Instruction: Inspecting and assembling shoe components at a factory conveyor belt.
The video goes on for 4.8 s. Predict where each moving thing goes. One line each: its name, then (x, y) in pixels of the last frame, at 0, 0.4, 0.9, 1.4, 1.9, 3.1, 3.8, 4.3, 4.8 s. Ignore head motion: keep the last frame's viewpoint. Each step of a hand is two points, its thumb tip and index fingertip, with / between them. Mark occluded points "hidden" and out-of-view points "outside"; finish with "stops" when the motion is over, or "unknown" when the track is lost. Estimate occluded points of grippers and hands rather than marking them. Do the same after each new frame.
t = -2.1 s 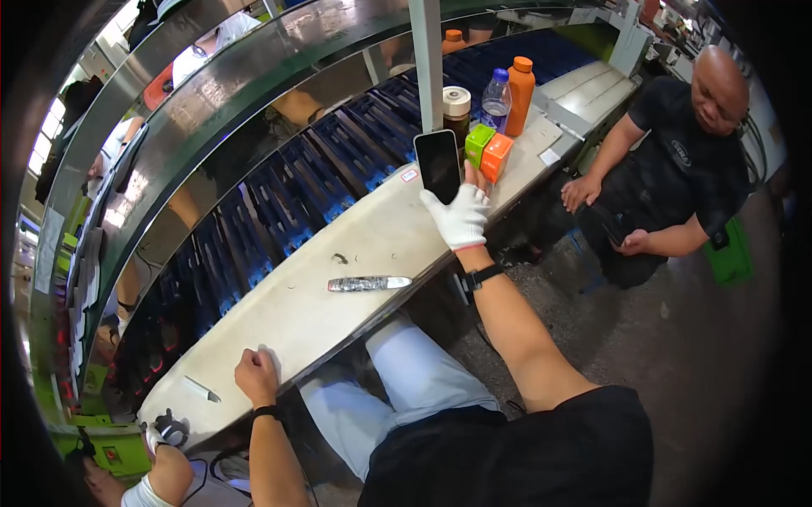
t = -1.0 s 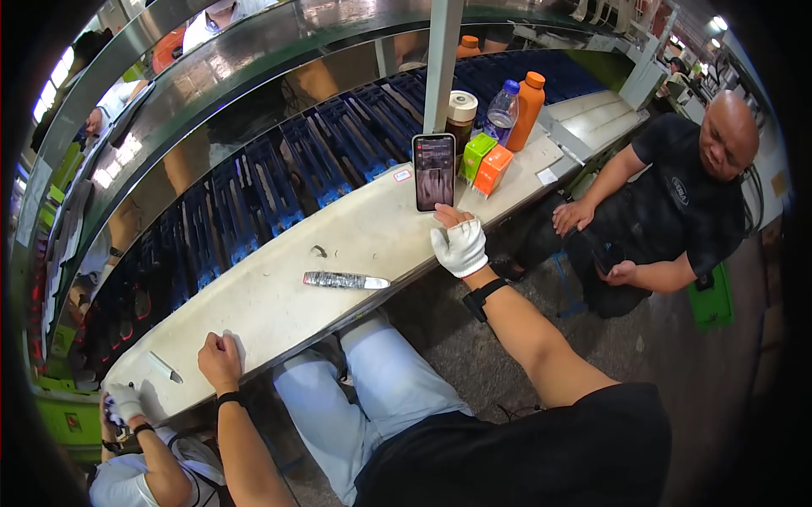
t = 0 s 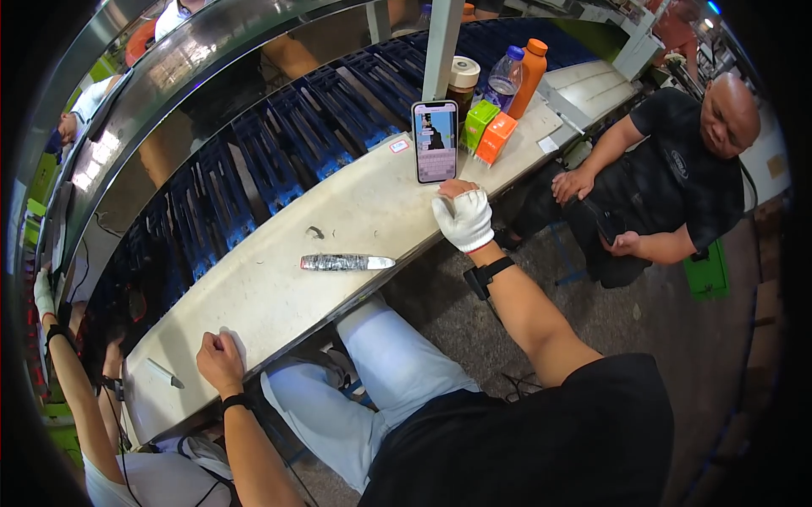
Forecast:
tape-wrapped metal blade: (348, 262) (348, 262) (348, 262) (340, 235) (352, 223) hidden (310, 266) stops
black and red shoe upper: hidden hidden hidden (144, 274) (154, 257) (196, 329) (195, 386) (213, 388) (220, 393)
white shoe sole with black tread: hidden hidden hidden (46, 246) (46, 246) (50, 250) (187, 459) (188, 452) (194, 442)
left hand: (220, 332)/(220, 348) (220, 335)/(220, 349) (232, 337)/(227, 342) (157, 279)/(138, 255) (170, 264)/(160, 256) (233, 336)/(202, 313) (204, 415)/(192, 403) (236, 439)/(216, 433) (224, 439)/(212, 438)
right hand: (436, 201)/(443, 193) (420, 174)/(466, 143) (417, 160)/(457, 134) (343, 248)/(352, 232) (345, 231)/(359, 226) (84, 252)/(89, 228) (257, 425)/(252, 395) (266, 426)/(265, 400) (252, 425)/(267, 403)

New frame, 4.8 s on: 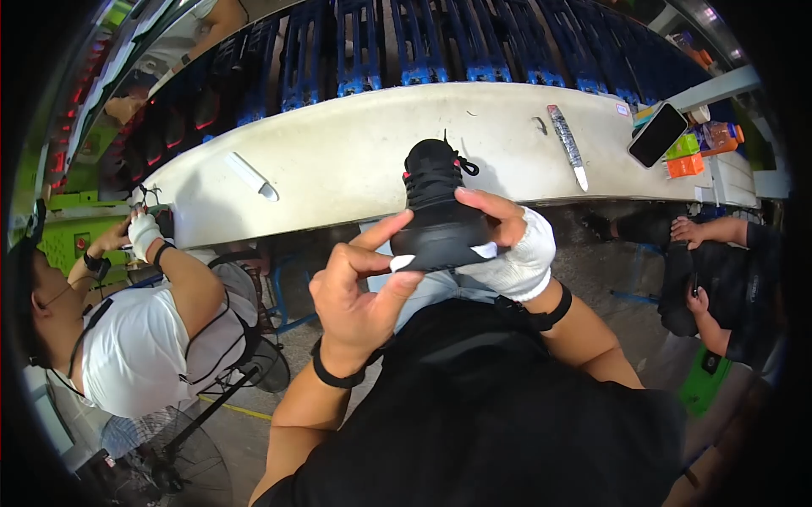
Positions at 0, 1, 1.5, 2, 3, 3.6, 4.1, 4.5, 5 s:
black and red shoe upper: (439, 209) (361, 223) (422, 225) (487, 204) (417, 153) (453, 138) (526, 195) (443, 214) (396, 219)
white shoe sole with black tread: (443, 259) (371, 260) (427, 297) (485, 270) (462, 167) (480, 147) (553, 227) (473, 275) (413, 268)
left hand: (421, 267)/(384, 260) (355, 280)/(306, 216) (412, 298)/(396, 238) (499, 260)/(470, 251) (421, 193)/(405, 108) (451, 165)/(433, 94) (486, 217)/(507, 163) (454, 307)/(456, 207) (405, 288)/(385, 219)
right hand: (445, 262)/(488, 246) (402, 251)/(410, 229) (451, 270)/(469, 199) (509, 288)/(537, 209) (437, 200)/(437, 68) (505, 91)/(485, 53) (540, 186)/(537, 101) (466, 250)/(494, 220) (431, 269)/(449, 252)

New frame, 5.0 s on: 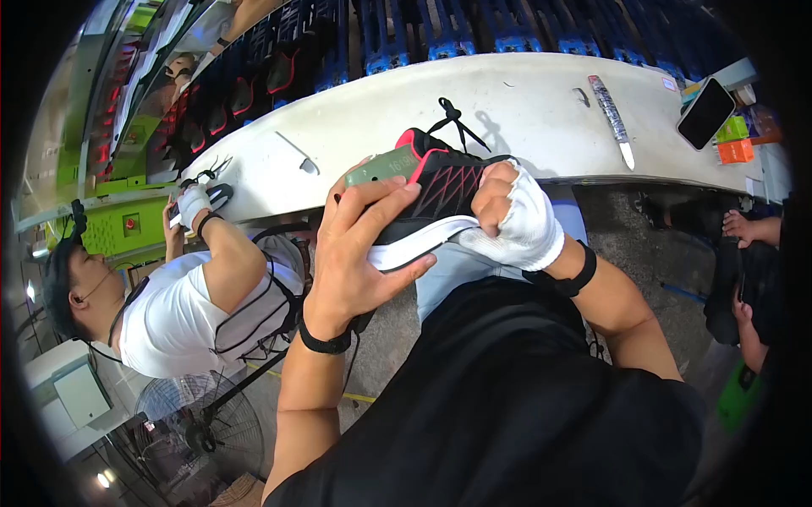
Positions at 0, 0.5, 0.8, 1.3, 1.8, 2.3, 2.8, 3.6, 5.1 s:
tape-wrapped metal blade: (612, 120) (612, 120) (605, 101) (532, 160) (528, 177) (555, 125) (532, 158) (582, 109) (586, 110)
black and red shoe upper: (425, 190) (443, 200) (452, 191) (441, 209) (450, 211) (426, 191) (457, 208) (466, 195) hidden
white shoe sole with black tread: (429, 238) (462, 250) (468, 237) (461, 265) (457, 276) (439, 241) (473, 267) (478, 240) hidden
left hand: (432, 259)/(412, 189) (446, 270)/(435, 200) (445, 257)/(413, 171) (452, 272)/(443, 178) (458, 269)/(449, 178) (446, 247)/(433, 169) (467, 264)/(460, 189) (464, 266)/(444, 198) (444, 157)/(470, 124)
right hand: (463, 242)/(479, 224) (477, 186)/(473, 136) (587, 103)/(614, 85) (553, 89)/(504, 102) (554, 120)/(516, 142) (562, 109)/(510, 129) (573, 98)/(531, 129) (572, 115)/(586, 90) unknown

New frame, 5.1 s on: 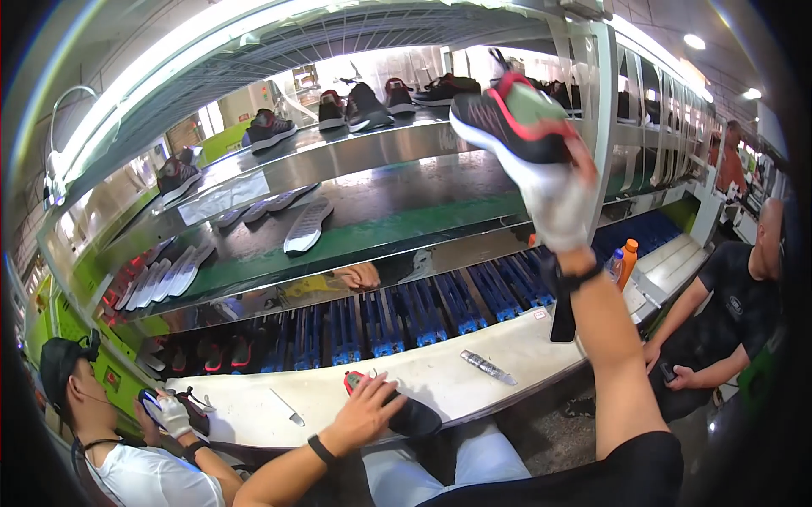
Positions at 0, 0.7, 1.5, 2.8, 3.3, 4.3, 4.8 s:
black and red shoe upper: (396, 408) (409, 388) (386, 401) (376, 421) (361, 430) (464, 402) (432, 408)
white shoe sole with black tread: (307, 226) (286, 234) (424, 389) (380, 439) (364, 447) (419, 441) (442, 433)
left hand: (387, 419)/(401, 394) (421, 399)/(408, 372) (374, 417)/(362, 418) (370, 449)/(340, 412) (347, 461)/(331, 432) (457, 429)/(435, 413) (456, 443)/(440, 433)
right hand: (538, 170)/(554, 132) (297, 268)/(304, 257) (481, 376)/(476, 367) (385, 454)/(408, 440) (402, 456)/(412, 439) (486, 393)/(486, 364) (440, 456)/(449, 407)

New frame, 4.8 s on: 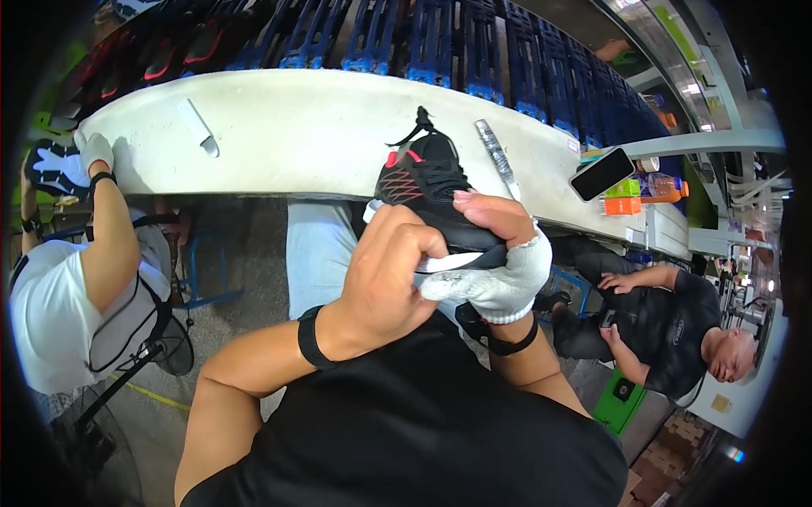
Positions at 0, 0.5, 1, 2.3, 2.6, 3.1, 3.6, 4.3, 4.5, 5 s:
black and red shoe upper: (438, 196) (434, 208) (365, 183) (484, 184) (459, 215) (343, 207) (316, 207) (488, 218) (476, 220) (481, 204)
white shoe sole with black tread: (450, 262) (447, 274) (398, 232) (520, 184) (500, 208) (329, 267) (324, 259) (463, 252) (449, 256) (452, 232)
black and red shoe upper: hidden hidden hidden hidden hidden hidden hidden (265, 7) (242, 32) (299, 21)
left hand: (441, 267)/(438, 250) (434, 290)/(415, 253) (331, 232)/(331, 164) (443, 203)/(479, 143) (403, 216)/(460, 159) (344, 301)/(334, 182) (317, 276)/(310, 205) (283, 44)/(272, 11) (255, 45)/(229, 13) (291, 43)/(282, 22)
right hand: (420, 287)/(470, 212) (444, 307)/(473, 249) (492, 155)/(466, 152) (531, 164)/(519, 122) (482, 218)/(489, 143) (354, 255)/(381, 238) (339, 195)/(346, 157) (483, 293)/(543, 208) (471, 284)/(507, 216) (491, 252)/(525, 214)

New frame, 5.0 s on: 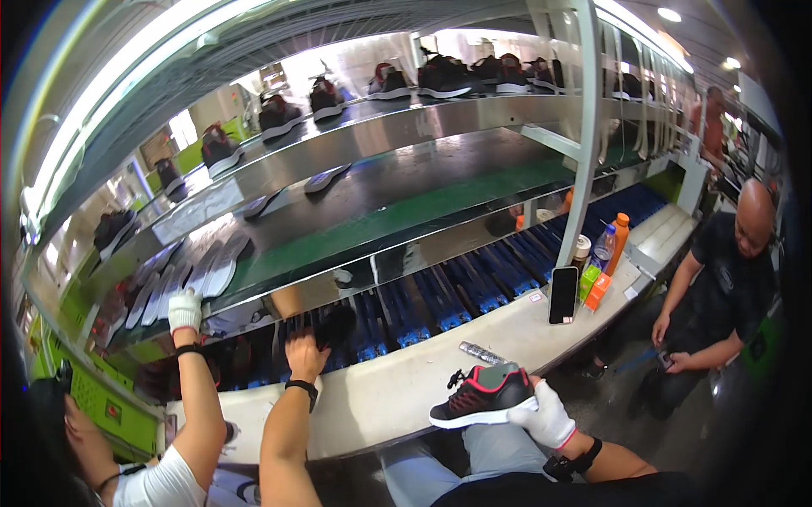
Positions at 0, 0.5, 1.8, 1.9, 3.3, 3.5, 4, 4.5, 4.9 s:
black and red shoe upper: (486, 392) (423, 74) hidden hidden hidden hidden hidden hidden hidden
white shoe sole with black tread: (480, 418) (418, 115) hidden hidden hidden hidden hidden hidden hidden
black and red shoe upper: (324, 332) (398, 422) (406, 411) (411, 411) (398, 426) (394, 430) (383, 446) (388, 446) (421, 428)
white shoe sole with black tread: (227, 266) (227, 266) (402, 364) (431, 372) (402, 440) (404, 441) (399, 453) (403, 452) (431, 448)
left hand: (327, 348)/(313, 336) (393, 438)/(407, 407) (415, 424)/(399, 399) (410, 427)/(399, 400) (412, 463)/(373, 418) (406, 470)/(369, 427) (392, 478)/(343, 439) (400, 468)/(347, 441) (425, 468)/(405, 430)
right hand: (507, 413)/(521, 375) (429, 108)/(453, 67) (422, 340)/(429, 325) (452, 349)/(456, 329) (412, 465)/(432, 445) (428, 457)/(436, 437) (413, 459)/(416, 445) (412, 459)/(415, 449) (450, 456)/(446, 411)

